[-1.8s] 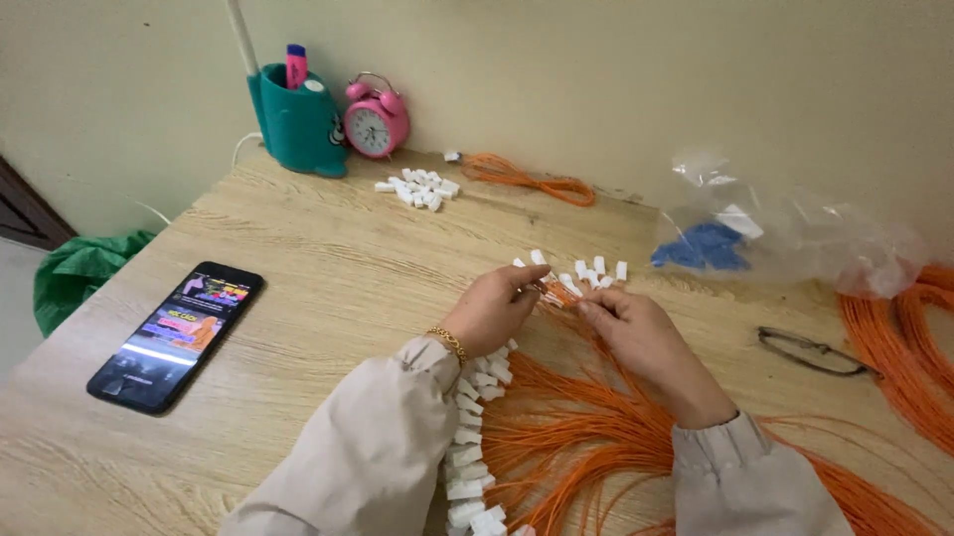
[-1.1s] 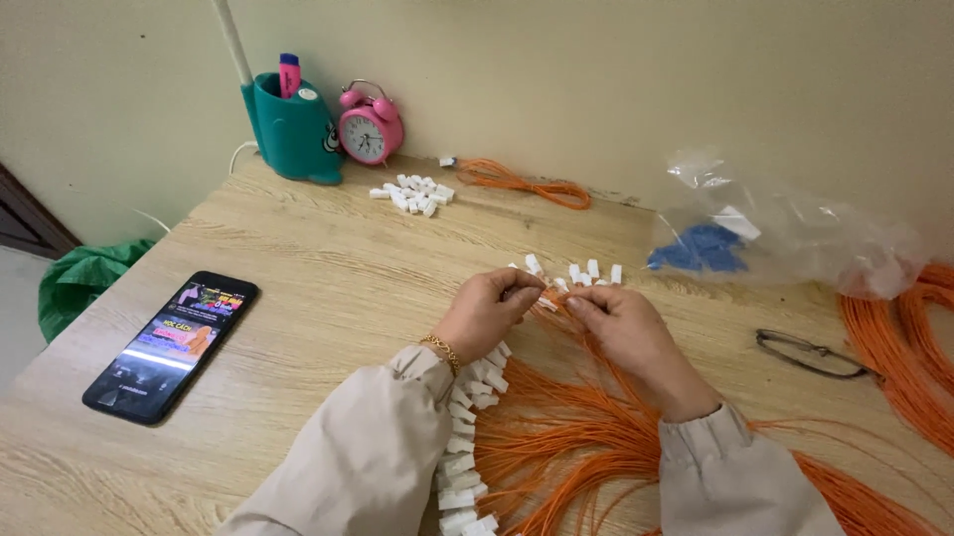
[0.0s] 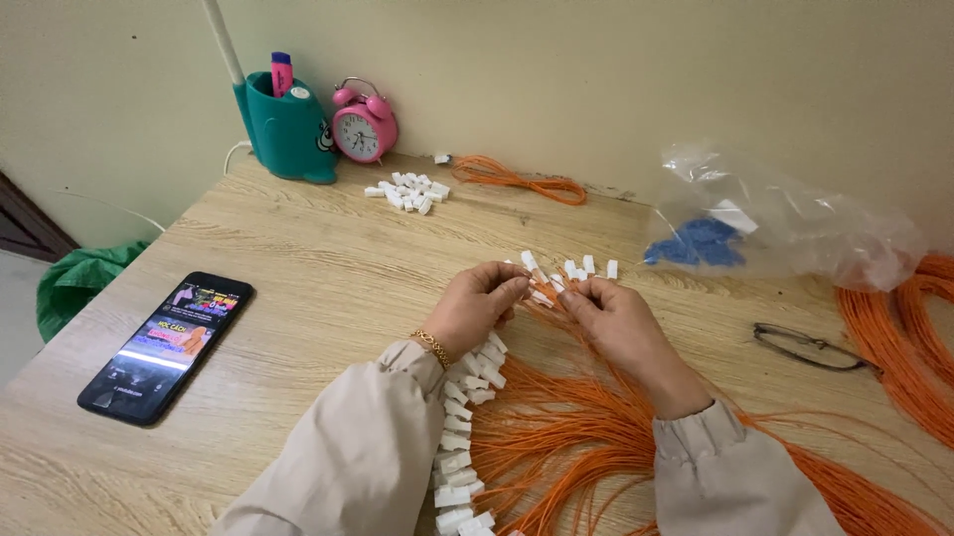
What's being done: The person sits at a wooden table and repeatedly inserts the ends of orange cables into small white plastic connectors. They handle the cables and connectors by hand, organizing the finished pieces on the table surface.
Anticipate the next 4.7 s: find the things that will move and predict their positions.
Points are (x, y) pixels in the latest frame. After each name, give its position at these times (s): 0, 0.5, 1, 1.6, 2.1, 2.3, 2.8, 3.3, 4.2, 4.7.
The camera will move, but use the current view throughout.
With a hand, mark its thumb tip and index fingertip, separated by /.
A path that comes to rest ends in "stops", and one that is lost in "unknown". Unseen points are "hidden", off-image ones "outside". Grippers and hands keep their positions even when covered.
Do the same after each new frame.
right hand: (568, 297)/(563, 308) (558, 284)/(552, 284) (561, 293)/(557, 295) (555, 305)/(554, 306) (555, 308)/(554, 311) (555, 307)/(553, 308) (553, 300)/(553, 303) (557, 301)/(554, 302) (553, 298)/(551, 304) (554, 300)/(552, 310)

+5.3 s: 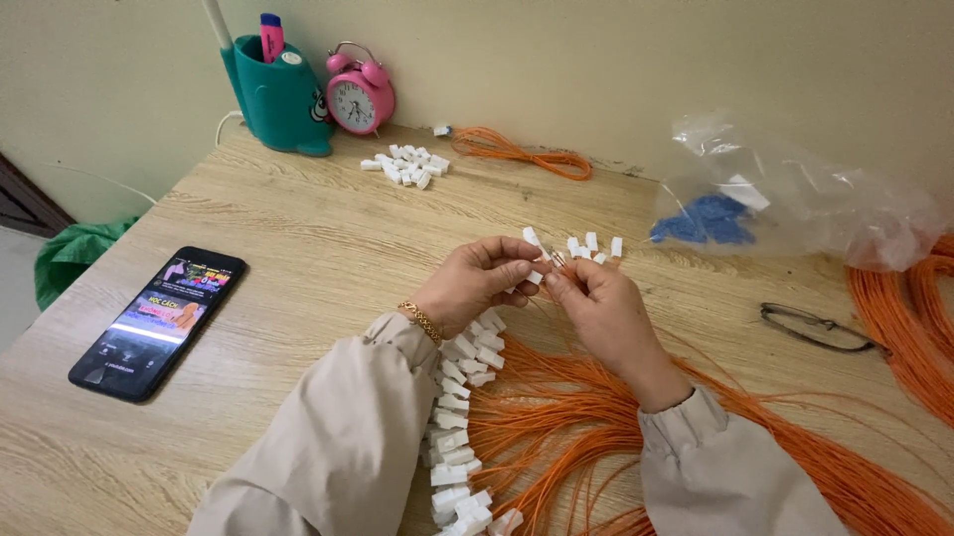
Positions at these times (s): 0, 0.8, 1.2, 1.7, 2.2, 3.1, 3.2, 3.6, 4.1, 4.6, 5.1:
small bunch of orange cables with white connectors: (558, 284) (558, 283) (560, 283) (589, 285) (558, 284) stops
left hand: (530, 267)/(537, 255) (527, 265)/(537, 258) (528, 266)/(537, 255) (520, 266)/(527, 249) (534, 264)/(536, 253) (536, 266)/(535, 268) (537, 267)/(535, 269) (534, 265)/(536, 259) (520, 263)/(531, 249) (518, 262)/(531, 249) (521, 250)/(533, 257)
right hand: (550, 278)/(547, 292) (552, 283)/(549, 281) (550, 279)/(547, 282) (597, 248)/(586, 254) (549, 278)/(538, 287) (539, 276)/(542, 267) (542, 274)/(545, 267) (548, 269)/(548, 272) (547, 269)/(550, 276) (550, 274)/(549, 274) (550, 279)/(550, 281)

